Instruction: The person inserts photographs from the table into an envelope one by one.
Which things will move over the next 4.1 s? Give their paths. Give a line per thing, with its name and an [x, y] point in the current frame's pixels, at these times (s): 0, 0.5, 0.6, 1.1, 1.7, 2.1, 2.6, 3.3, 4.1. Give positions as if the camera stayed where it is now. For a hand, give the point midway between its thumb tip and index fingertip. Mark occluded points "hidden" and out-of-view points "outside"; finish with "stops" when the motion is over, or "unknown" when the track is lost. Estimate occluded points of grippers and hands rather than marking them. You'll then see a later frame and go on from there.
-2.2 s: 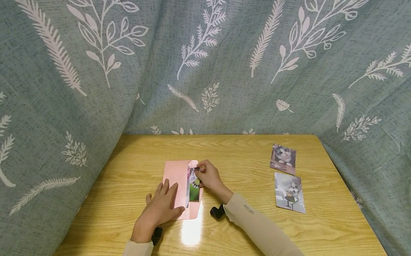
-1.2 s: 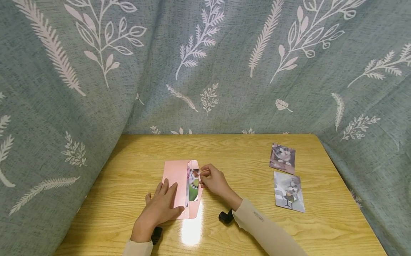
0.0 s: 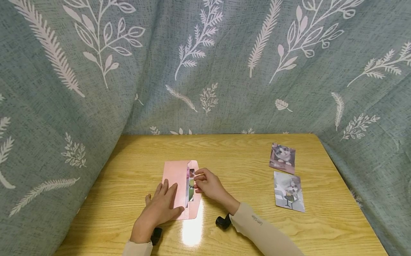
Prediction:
right hand: [190, 177] [187, 177] [186, 177] [185, 177] [185, 178] [184, 178] [192, 175] [228, 159] [272, 146]

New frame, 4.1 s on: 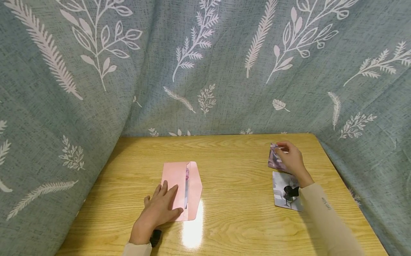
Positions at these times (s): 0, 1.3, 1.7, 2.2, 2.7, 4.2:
mauve cat photo: [277, 158] [281, 157] [280, 156] [279, 154] [268, 156] [221, 171]
right hand: [270, 146] [284, 151] [288, 149] [288, 145] [277, 147] [229, 157]

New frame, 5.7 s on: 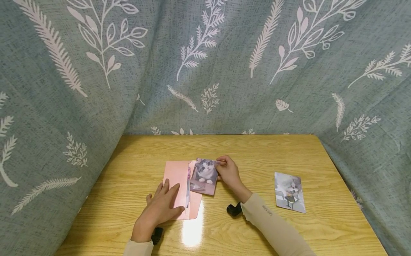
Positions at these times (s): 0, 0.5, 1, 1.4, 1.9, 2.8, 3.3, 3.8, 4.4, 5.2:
mauve cat photo: [204, 176] [203, 178] [200, 181] [199, 183] [197, 184] [194, 185] stops
right hand: [211, 162] [208, 164] [204, 166] [201, 167] [197, 167] [191, 168] [191, 168] [196, 171] [198, 176] [193, 177]

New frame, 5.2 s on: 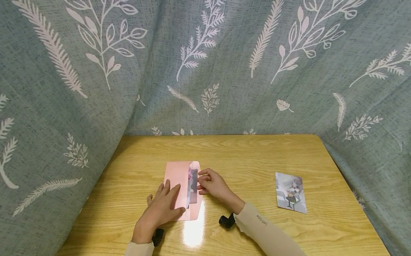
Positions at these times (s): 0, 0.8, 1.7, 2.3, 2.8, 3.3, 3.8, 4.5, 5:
right hand: [194, 177] [189, 178] [187, 179] [187, 179] [199, 175] [221, 173] [246, 171] [282, 168] [288, 175]

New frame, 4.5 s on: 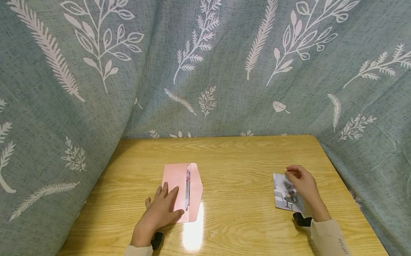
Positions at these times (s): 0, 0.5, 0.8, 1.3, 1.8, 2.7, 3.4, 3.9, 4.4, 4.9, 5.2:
light grey cat photo: [287, 193] [287, 193] [288, 193] [288, 193] [287, 193] [257, 183] [232, 176] [216, 176] [209, 177] [203, 179] [200, 182]
right hand: [280, 169] [286, 175] [287, 180] [289, 180] [291, 178] [264, 169] [239, 161] [224, 161] [215, 161] [208, 164] [204, 166]

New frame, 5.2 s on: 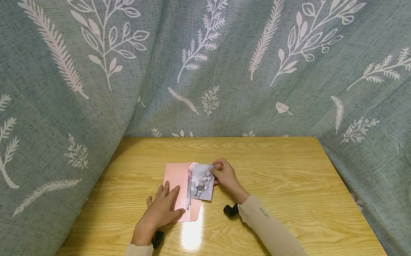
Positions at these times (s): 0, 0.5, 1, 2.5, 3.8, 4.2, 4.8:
light grey cat photo: [202, 182] [200, 185] [197, 187] [195, 189] stops
right hand: [206, 166] [201, 169] [196, 170] [196, 173] [193, 179] [190, 178] [188, 179]

